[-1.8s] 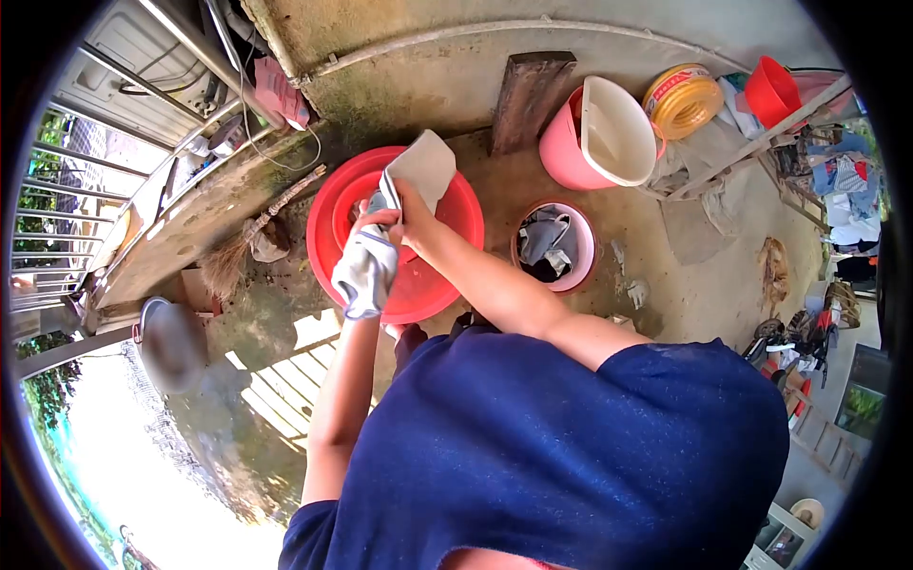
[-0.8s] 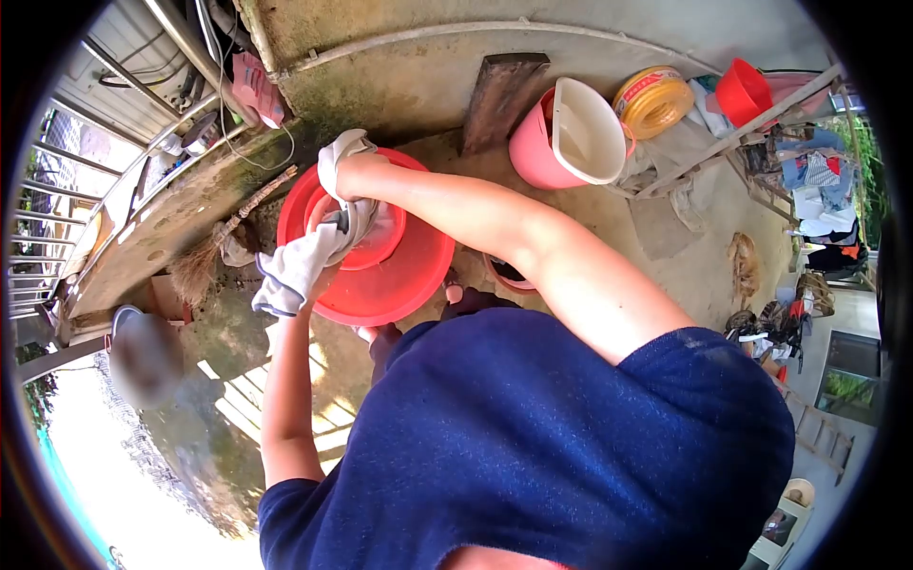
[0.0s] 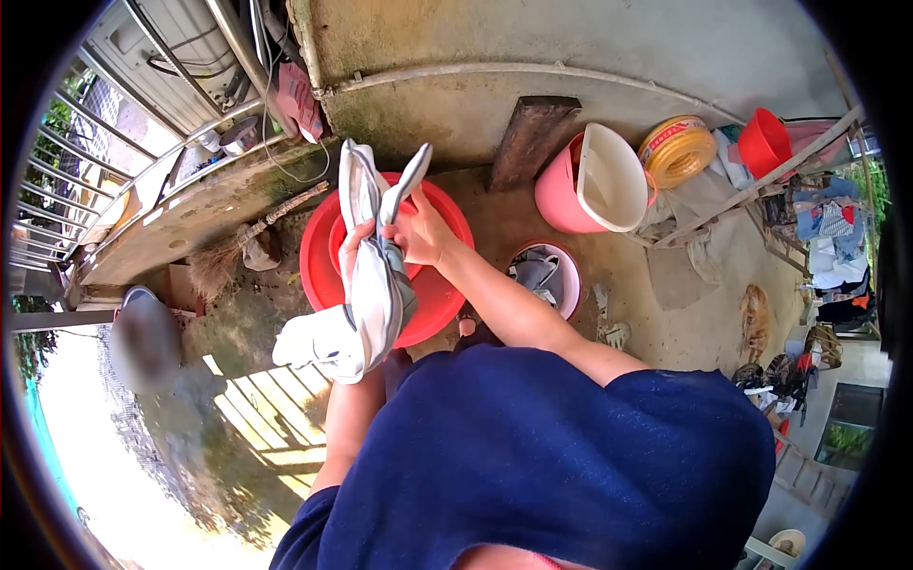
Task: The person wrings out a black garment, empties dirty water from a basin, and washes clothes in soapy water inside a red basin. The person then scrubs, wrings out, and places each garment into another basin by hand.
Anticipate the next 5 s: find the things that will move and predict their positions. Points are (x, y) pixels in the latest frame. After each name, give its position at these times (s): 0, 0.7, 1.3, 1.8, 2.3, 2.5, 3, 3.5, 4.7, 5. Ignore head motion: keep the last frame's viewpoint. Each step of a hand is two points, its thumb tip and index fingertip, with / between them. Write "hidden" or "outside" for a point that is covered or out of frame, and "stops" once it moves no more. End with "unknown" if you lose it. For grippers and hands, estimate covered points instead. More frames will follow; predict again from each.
white garment with dark piping and grey-green patch: (371, 278) (394, 318) (344, 277) (379, 147) (378, 135) (383, 118) (275, 127) (302, 139) (299, 124) (230, 158)
left hand: (369, 224)/(387, 221) (363, 215)/(373, 208) (322, 190)/(332, 196) (256, 204)/(273, 177) (426, 234)/(427, 223) (405, 215)/(406, 201) (372, 200)/(372, 193) (243, 200)/(260, 191) (364, 195)/(380, 199) (316, 195)/(338, 175)
right hand: (419, 185)/(379, 210) (375, 227)/(380, 213) (365, 344)/(347, 257) (412, 144)/(409, 140) (387, 99)/(389, 103) (397, 82)/(402, 82) (305, 203)/(314, 180) (339, 136)/(332, 123) (310, 183)/(323, 163) (285, 219)/(296, 199)

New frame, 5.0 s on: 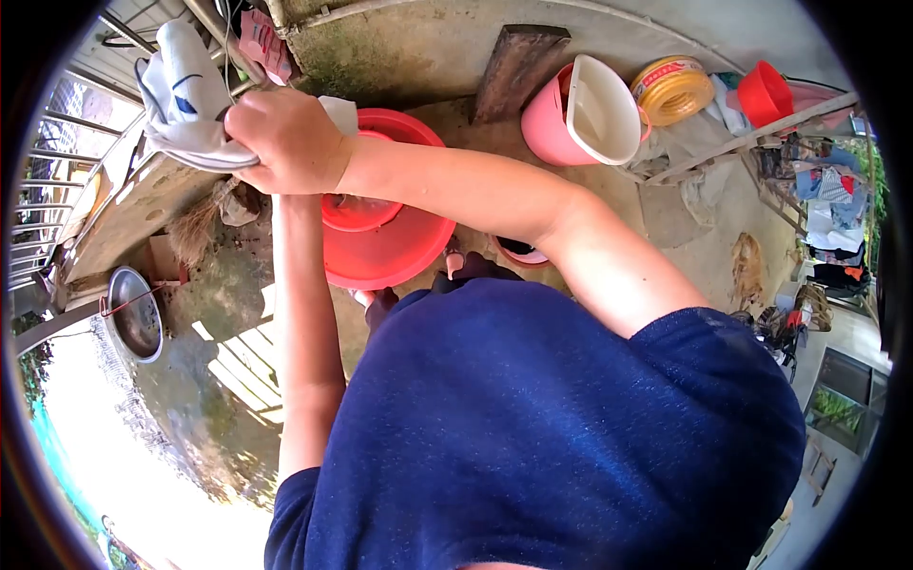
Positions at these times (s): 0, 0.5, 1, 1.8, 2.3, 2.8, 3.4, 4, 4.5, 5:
white garment with dark piping and grey-green patch: (193, 114) (248, 73) (339, 102) (553, 165) (534, 223) stops
left hand: (278, 131)/(303, 108) (381, 167)/(365, 168) (336, 204)/(334, 194) (400, 249)/(396, 246) (433, 248)/(430, 250) (367, 240)/(366, 240) (336, 200)/(340, 206) (338, 185)/(339, 183) (360, 211)/(345, 204) (337, 189)/(349, 180)
right hand: (239, 159)/(248, 134) (240, 85)/(227, 81) (295, 82)/(307, 62) (577, 160)/(579, 152) (525, 250)/(523, 248) (370, 199)/(364, 189) (353, 207)/(357, 198) (349, 169)/(355, 169) (380, 213)/(373, 196) (351, 209)/(353, 203)

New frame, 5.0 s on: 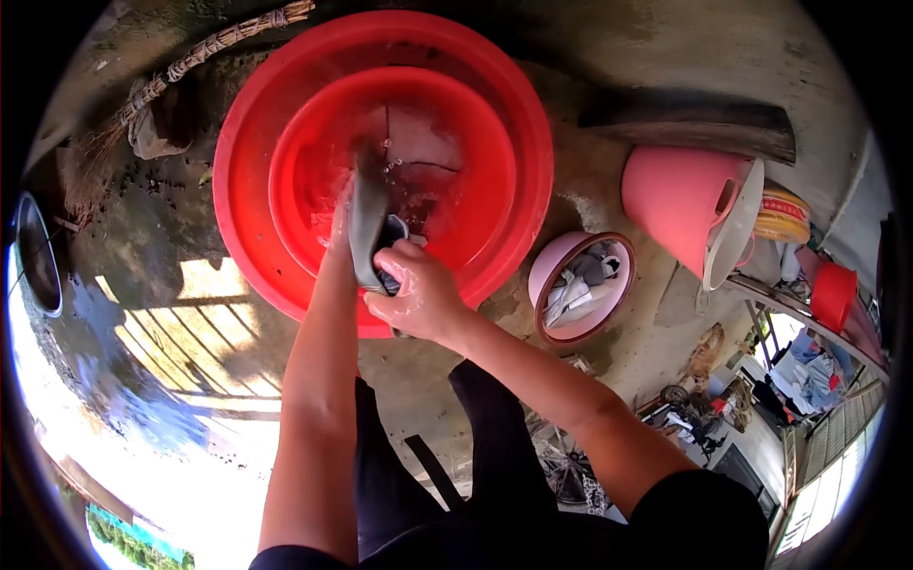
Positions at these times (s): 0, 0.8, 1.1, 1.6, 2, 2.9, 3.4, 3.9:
grey, olive and white patterned shorts: (375, 221) (366, 175) (366, 164) (410, 300) (400, 191) (340, 370) (373, 177) (353, 246)
left hand: (341, 178)/(373, 167) (355, 191)/(339, 181) (347, 191)/(343, 184) (443, 386)/(452, 367) (389, 225)/(391, 208) (470, 442)/(475, 450) (377, 264)/(364, 224) (324, 184)/(366, 177)
right hand: (373, 290)/(380, 272) (407, 201)/(410, 172) (422, 188)/(427, 188) (540, 333)/(534, 300) (430, 222)/(410, 178) (507, 468)/(523, 389) (393, 183)/(396, 168) (347, 296)/(348, 282)

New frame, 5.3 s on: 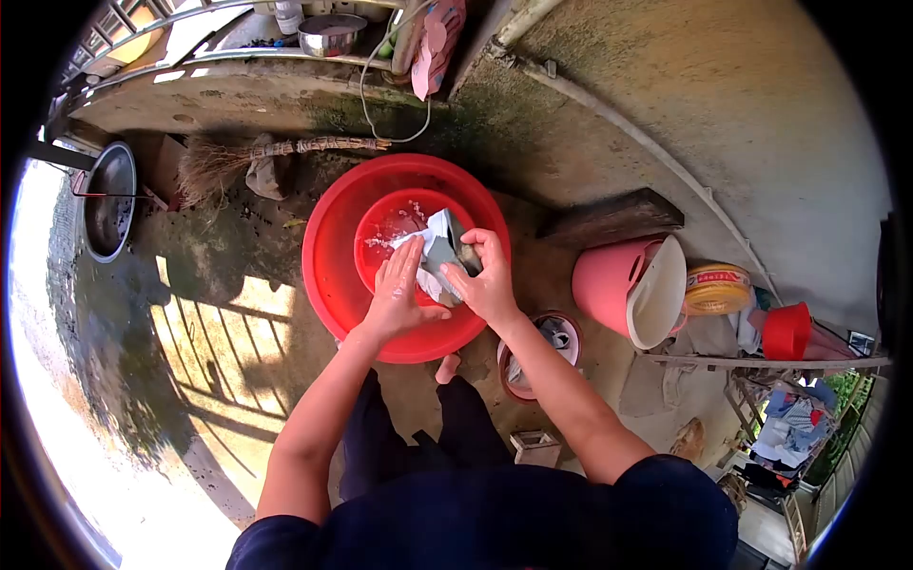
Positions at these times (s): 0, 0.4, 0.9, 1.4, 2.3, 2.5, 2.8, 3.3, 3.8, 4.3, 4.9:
grey, olive and white patterned shorts: (442, 254) (493, 298) (459, 305) (491, 285) (498, 301) (508, 290) (488, 261) (539, 300) (486, 255) (414, 334) (415, 381)
left hand: (443, 314)/(419, 239) (518, 292)/(513, 247) (538, 288)/(540, 256) (514, 256)/(496, 224) (463, 360)/(476, 356) (466, 361)/(500, 349) (410, 315)/(431, 321) (614, 376)/(584, 390) (517, 391)/(519, 376) (342, 267)/(411, 290) (437, 321)/(456, 335)
right hand: (447, 266)/(463, 244) (543, 298)/(544, 223) (581, 293)/(577, 254) (598, 265)/(565, 287) (503, 242)/(495, 241) (527, 233)/(518, 225) (549, 229)/(539, 217) (530, 209)/(513, 211) (486, 208)/(474, 219) (440, 256)/(420, 259) (457, 368)/(442, 378)

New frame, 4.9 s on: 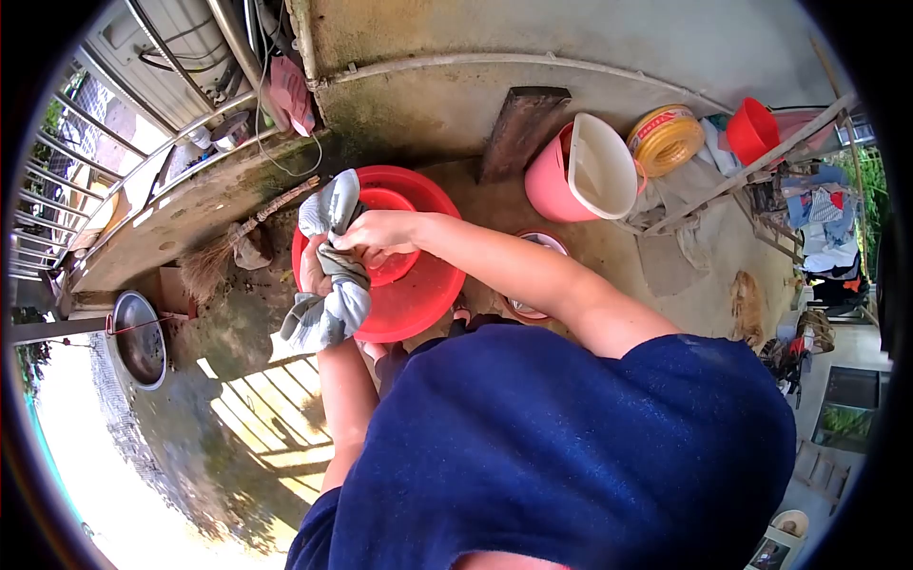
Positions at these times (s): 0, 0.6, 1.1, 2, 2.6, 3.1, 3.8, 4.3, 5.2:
grey, olive and white patterned shorts: (331, 271) (381, 270) (355, 238) (359, 297) (380, 191) (333, 129) (365, 126) (520, 136) (547, 164)
left hand: (329, 232)/(347, 237) (394, 226)/(403, 231) (363, 224)/(363, 215) (382, 220)/(359, 190) (317, 200)/(309, 192) (431, 174)/(445, 164) (432, 176)/(451, 166) (480, 186)/(451, 148) (462, 99)/(468, 90)
right hand: (337, 243)/(344, 261) (371, 182)/(374, 176) (400, 177)/(368, 195) (333, 256)/(343, 230) (404, 142)/(408, 128) (289, 84)/(308, 84) (322, 101)/(333, 79) (495, 90)/(494, 81) (638, 127)/(622, 122)

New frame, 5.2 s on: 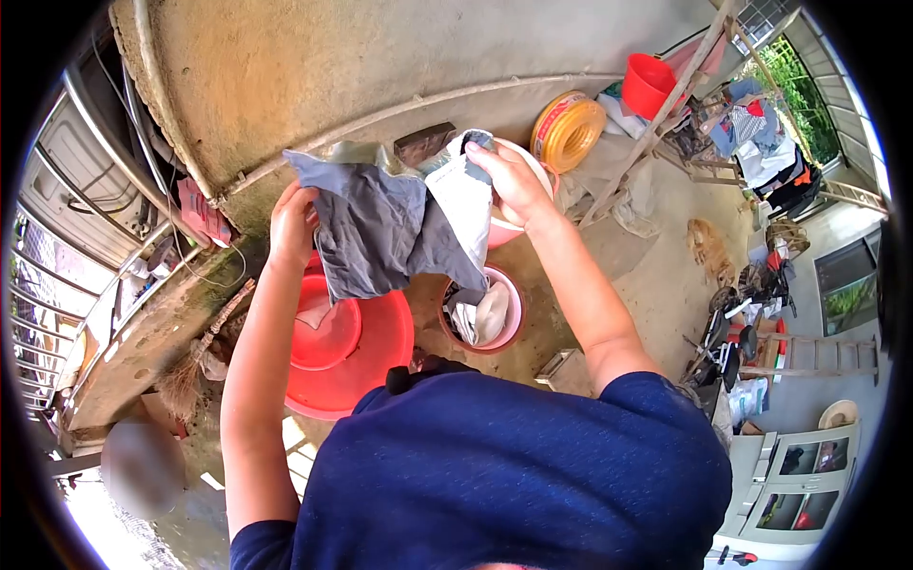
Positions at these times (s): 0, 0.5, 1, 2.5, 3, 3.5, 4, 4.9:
grey, olive and white patterned shorts: (399, 221) (405, 228) (415, 231) (385, 241) (433, 248) (402, 254) (445, 254) (474, 301)
left hand: (313, 190)/(317, 179) (295, 188)/(296, 193) (404, 222)/(397, 221) (317, 226)/(312, 190) (346, 249)/(358, 225) (371, 221)/(360, 212) (324, 233)/(322, 222) (394, 377)/(395, 377)
right hand: (469, 150)/(455, 151) (511, 151)/(490, 154) (476, 167)/(432, 170) (442, 220)/(433, 223) (480, 202)/(460, 190) (486, 230)/(475, 210) (484, 229)/(486, 224) (511, 286)/(515, 284)

